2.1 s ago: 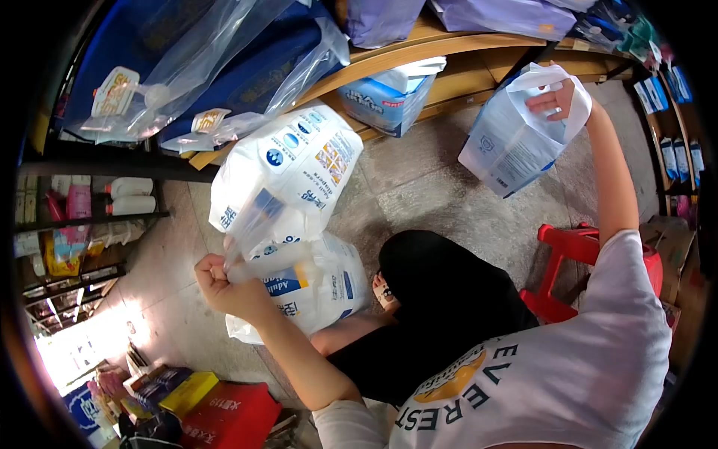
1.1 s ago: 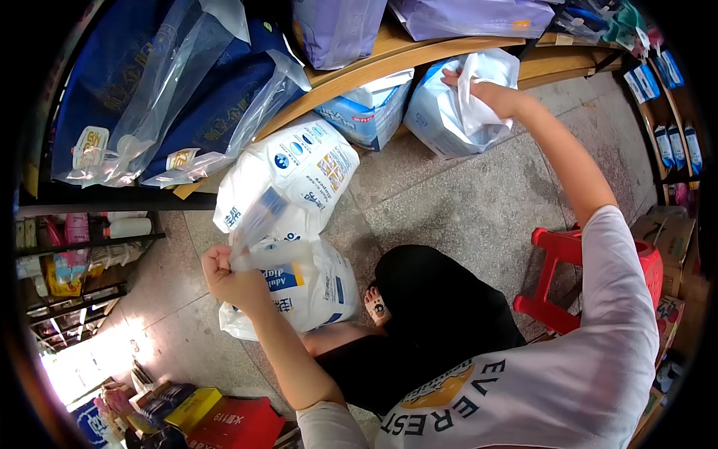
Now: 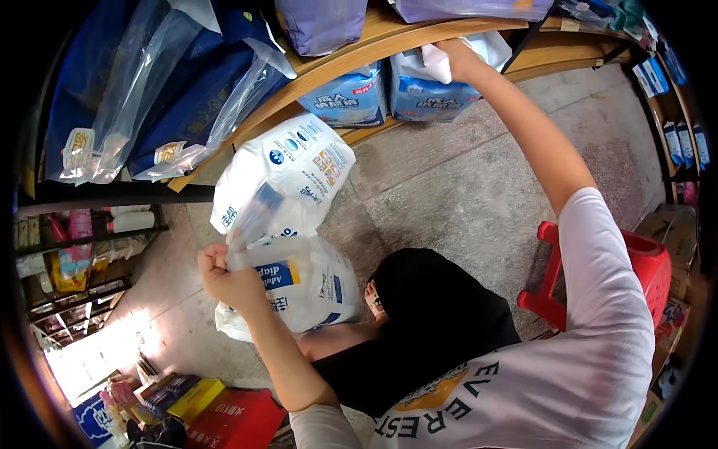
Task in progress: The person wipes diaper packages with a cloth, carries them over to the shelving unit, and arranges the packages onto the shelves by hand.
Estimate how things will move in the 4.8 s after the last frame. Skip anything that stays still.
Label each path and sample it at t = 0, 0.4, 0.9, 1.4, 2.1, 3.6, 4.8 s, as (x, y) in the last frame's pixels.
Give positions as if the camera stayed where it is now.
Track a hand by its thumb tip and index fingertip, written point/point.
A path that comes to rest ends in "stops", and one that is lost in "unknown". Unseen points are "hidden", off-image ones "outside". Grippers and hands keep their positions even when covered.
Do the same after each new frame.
blue diaper package with white handle: (440, 84) (437, 82) (444, 82) (403, 80) stops
white adult diaper package: (284, 180) (278, 178) (281, 175) (276, 173) (270, 172) (283, 169) (259, 154)
white adult diaper package: (294, 285) (291, 279) (293, 277) (289, 273) (272, 269) (290, 267) (278, 258)
left hand: (237, 234)/(230, 251) (234, 223)/(230, 242) (235, 223)/(231, 242) (231, 226)/(226, 244) (233, 242)/(223, 258) (242, 223)/(226, 230) (227, 243)/(228, 268)
right hand: (422, 54)/(421, 34) (477, 97)/(460, 53) (430, 119)/(452, 111) (346, 127)/(353, 129) (336, 50)/(346, 51) (384, 190)/(386, 142) (285, 143)/(303, 130)

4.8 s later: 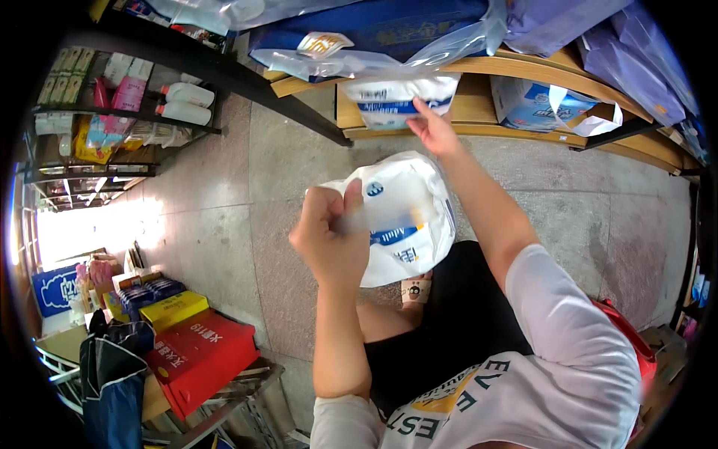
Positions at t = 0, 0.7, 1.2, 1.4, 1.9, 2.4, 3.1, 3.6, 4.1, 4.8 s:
blue diaper package with white handle: (544, 107) (544, 107) (544, 107) (544, 107) (544, 107) (544, 107) (524, 99) stops
white adult diaper package: (401, 101) (365, 102) hidden hidden hidden hidden hidden hidden hidden hidden
white adult diaper package: (393, 222) (381, 209) (389, 127) (386, 125) (400, 99) (404, 93) (417, 93) (407, 96) (407, 96) hidden
left hand: (355, 183)/(342, 213) (352, 155)/(330, 179) (416, 149)/(390, 110) (369, 179)/(325, 147) (381, 92)/(357, 86) (368, 90)/(339, 78) (372, 82)/(341, 68) (380, 116)/(334, 105) (443, 318)/(441, 298) outside
right hand: (413, 102)/(429, 99) (442, 196)/(439, 207) (453, 116)/(426, 121) (446, 115)/(423, 121) (448, 87)/(428, 98) (495, 137)/(495, 136) (528, 117)/(547, 93) (525, 126)/(560, 103) (518, 143)/(546, 134) (418, 346)/(442, 321)

